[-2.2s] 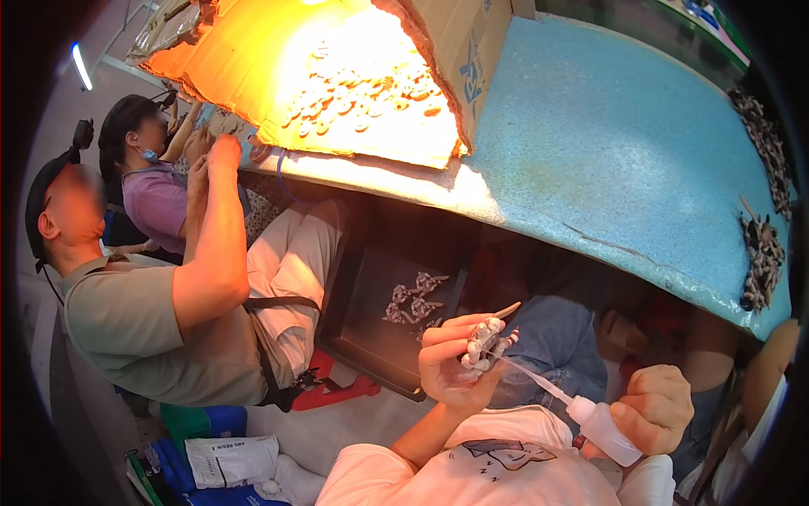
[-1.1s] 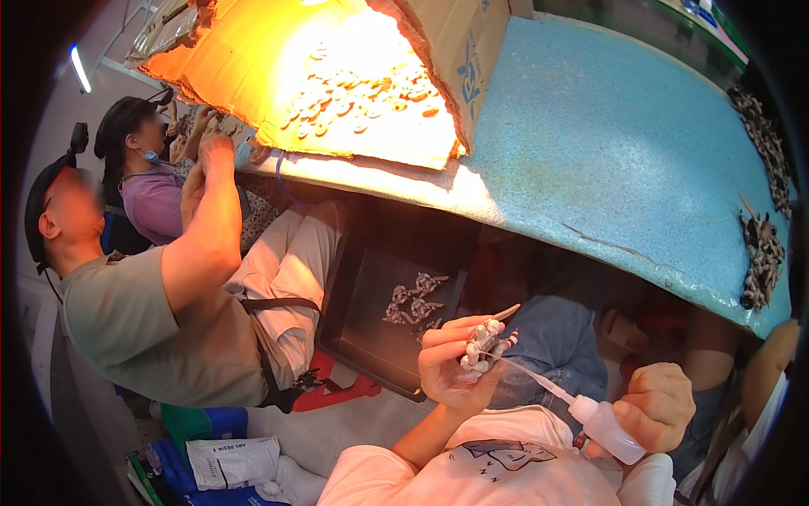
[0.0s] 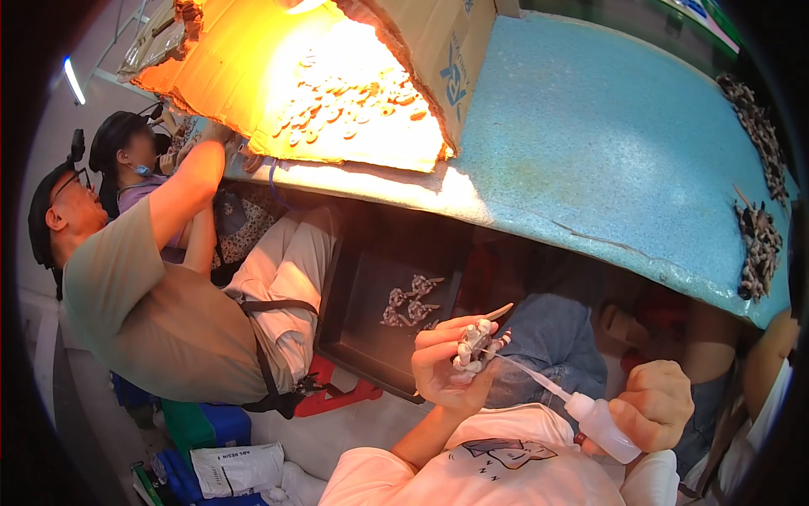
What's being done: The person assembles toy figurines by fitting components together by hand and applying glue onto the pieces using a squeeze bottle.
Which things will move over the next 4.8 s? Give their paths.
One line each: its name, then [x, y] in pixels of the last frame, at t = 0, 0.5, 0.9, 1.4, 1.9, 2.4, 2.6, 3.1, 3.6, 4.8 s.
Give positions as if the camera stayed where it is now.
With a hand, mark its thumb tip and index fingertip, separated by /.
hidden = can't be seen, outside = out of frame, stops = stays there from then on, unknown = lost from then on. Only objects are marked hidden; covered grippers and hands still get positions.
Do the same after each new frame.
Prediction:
toy figurine with sword: [477, 345] [476, 345] [473, 347] [483, 325] [481, 324] [432, 328] [421, 337] [393, 344] [398, 339] [530, 308]
white glue squeeze bottle: [603, 426] [606, 424] [608, 419] [683, 283] [627, 145] [619, 143] stops
left hand: [503, 360]/[458, 344] [501, 360]/[457, 343] [500, 363]/[452, 346] [491, 353]/[462, 314] [489, 348]/[465, 307] [447, 353]/[425, 316] [430, 363]/[412, 325] [400, 368]/[385, 333] [406, 363]/[390, 331] [530, 319]/[513, 296]
right hand: [567, 444]/[611, 412] [570, 442]/[614, 410] [572, 435]/[616, 403] [683, 295]/[676, 255] [624, 157]/[626, 137] [496, 191]/[469, 176] [410, 114]/[396, 113] [391, 72]/[394, 71] [386, 73]/[389, 72] [578, 330]/[570, 305]

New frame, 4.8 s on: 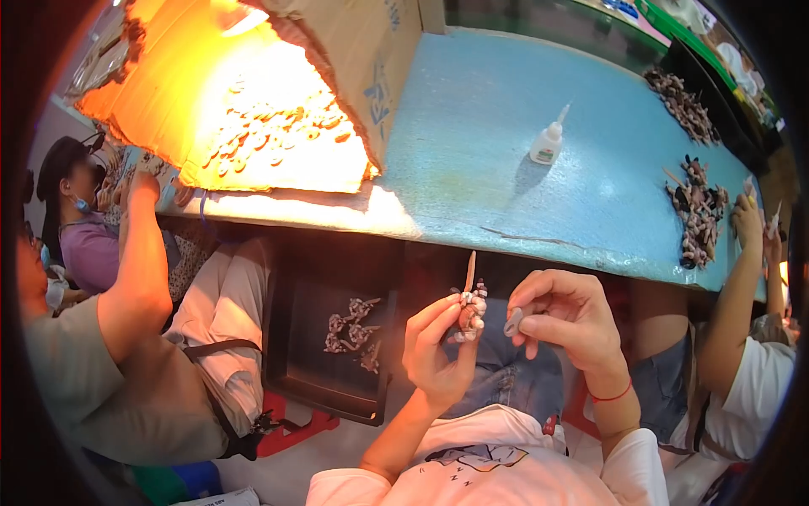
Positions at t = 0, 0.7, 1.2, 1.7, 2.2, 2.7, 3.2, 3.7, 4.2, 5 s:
toy figurine with sword: [470, 314] [481, 313] [481, 313] [481, 307] [485, 303] [483, 303] [492, 305] [496, 310] [504, 319] [509, 323]
small gray oval toy part: [513, 323] [505, 313] [500, 315] [499, 312] [502, 313] [501, 315] [506, 321] [509, 331] [513, 341] hidden
left hand: [472, 324]/[452, 305] [473, 321]/[465, 309] [475, 317]/[468, 308] [478, 327]/[467, 301] [492, 334]/[469, 293] [494, 325]/[469, 290] [500, 328]/[476, 293] [501, 338]/[478, 283] [508, 342]/[493, 286] [495, 359]/[503, 286]
right hand: [523, 326]/[510, 304] [511, 317]/[504, 301] [507, 318]/[507, 300] [505, 313]/[518, 308] [508, 313]/[522, 310] [505, 317]/[522, 319] [511, 323]/[528, 324] [528, 332]/[536, 274] [527, 338]/[519, 278] [526, 343]/[527, 273]

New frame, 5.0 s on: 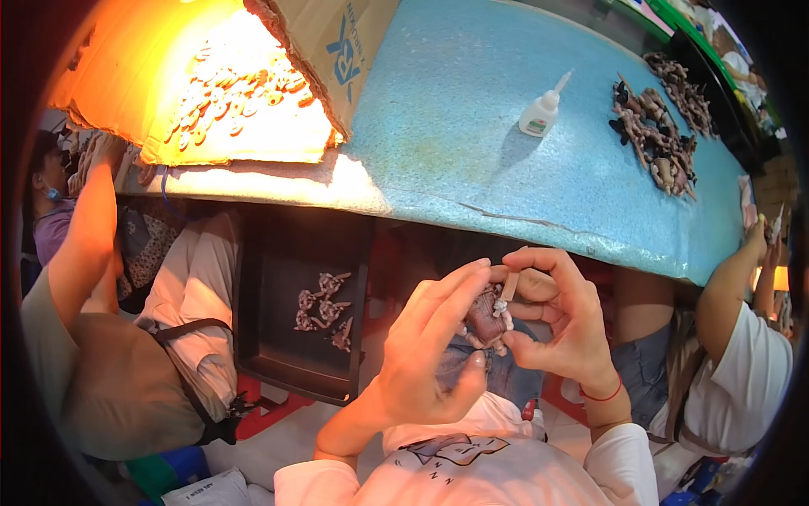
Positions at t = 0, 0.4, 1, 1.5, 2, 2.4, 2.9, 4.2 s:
toy figurine with sword: [488, 315] [486, 319] [487, 321] [475, 315] [485, 325] [489, 338] [474, 310] [511, 325]
small gray oval toy part: hidden hidden hidden hidden [492, 353] [495, 365] [481, 335] [483, 326]
left hand: [471, 353]/[483, 275] [471, 346]/[484, 273] [474, 345]/[489, 275] [459, 347]/[471, 261] [461, 355]/[465, 269] [464, 361]/[475, 294] [461, 338]/[457, 257] [423, 300]/[508, 300]
right hand: [506, 337]/[511, 259] [505, 339]/[506, 259] [500, 341]/[506, 266] [506, 338]/[506, 247] [508, 355]/[515, 262] [506, 362]/[506, 281] [503, 335]/[493, 252] [520, 355]/[553, 286]

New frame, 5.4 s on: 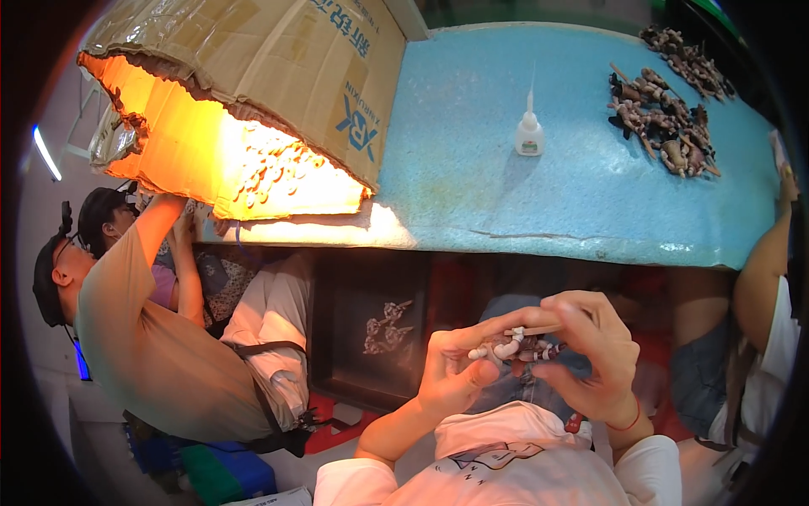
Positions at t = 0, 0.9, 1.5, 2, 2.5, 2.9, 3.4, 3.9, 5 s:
toy figurine with sword: [517, 349] [494, 354] [495, 361] [512, 349] [525, 340] [524, 340] [517, 360] [510, 354] [503, 337]
left hand: [487, 367]/[523, 315] [496, 371]/[494, 320] [495, 371]/[494, 327] [517, 369]/[507, 315] [535, 363]/[522, 307] [525, 362]/[520, 310] [523, 380]/[519, 334] [509, 371]/[512, 327] [508, 349]/[506, 311]
right hand: [531, 374]/[538, 313] [518, 375]/[493, 325] [519, 375]/[488, 340] [532, 360]/[507, 311] [544, 347]/[519, 301] [540, 350]/[518, 303] [534, 377]/[512, 340] [527, 366]/[510, 325] [513, 352]/[504, 300]

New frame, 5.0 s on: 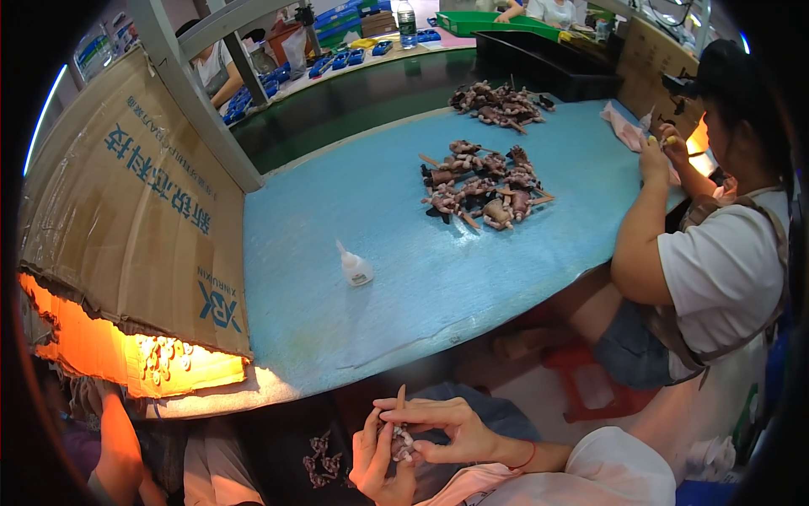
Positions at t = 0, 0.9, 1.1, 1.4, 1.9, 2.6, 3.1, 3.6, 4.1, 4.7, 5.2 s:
toy figurine with sword: [401, 441] [404, 440] [406, 439] [406, 440] [407, 442] [418, 444] [421, 442] [414, 438] [417, 450] [431, 447] [438, 444]
left hand: [411, 447]/[391, 422] [413, 448]/[390, 423] [409, 449]/[393, 421] [414, 448]/[394, 423] [420, 447]/[397, 423] [425, 447]/[405, 418] [438, 451]/[408, 420] [434, 460]/[406, 420] [373, 455]/[418, 425] [375, 442]/[425, 438] [391, 437]/[424, 441]

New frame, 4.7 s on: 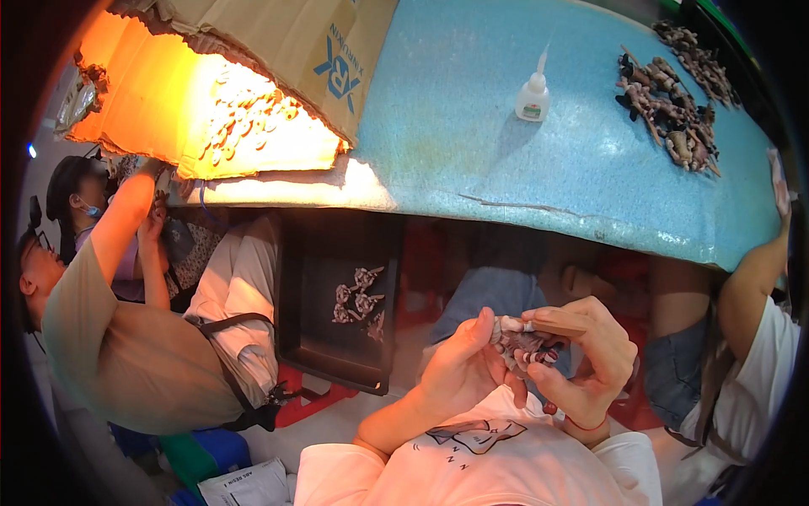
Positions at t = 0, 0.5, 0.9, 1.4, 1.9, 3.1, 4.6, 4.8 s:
toy figurine with sword: [525, 344] [534, 345] [528, 338] [536, 337] [531, 355] [519, 366] [508, 333] [505, 340]
small gray oval toy part: [496, 331] [507, 331] [509, 329] [516, 329] [512, 343] hidden hidden hidden
left hand: [457, 305]/[522, 330] [480, 308]/[519, 332] [489, 304]/[520, 326] [496, 299]/[530, 332] [500, 315]/[536, 352] [475, 335]/[532, 341] [507, 376]/[507, 304] [522, 386]/[507, 311]
right hand: [523, 365]/[539, 314] [526, 354]/[547, 321] [534, 335]/[549, 316] [546, 324]/[562, 316] [536, 354]/[551, 327] [494, 386]/[522, 338] [514, 361]/[525, 282] [499, 367]/[503, 299]

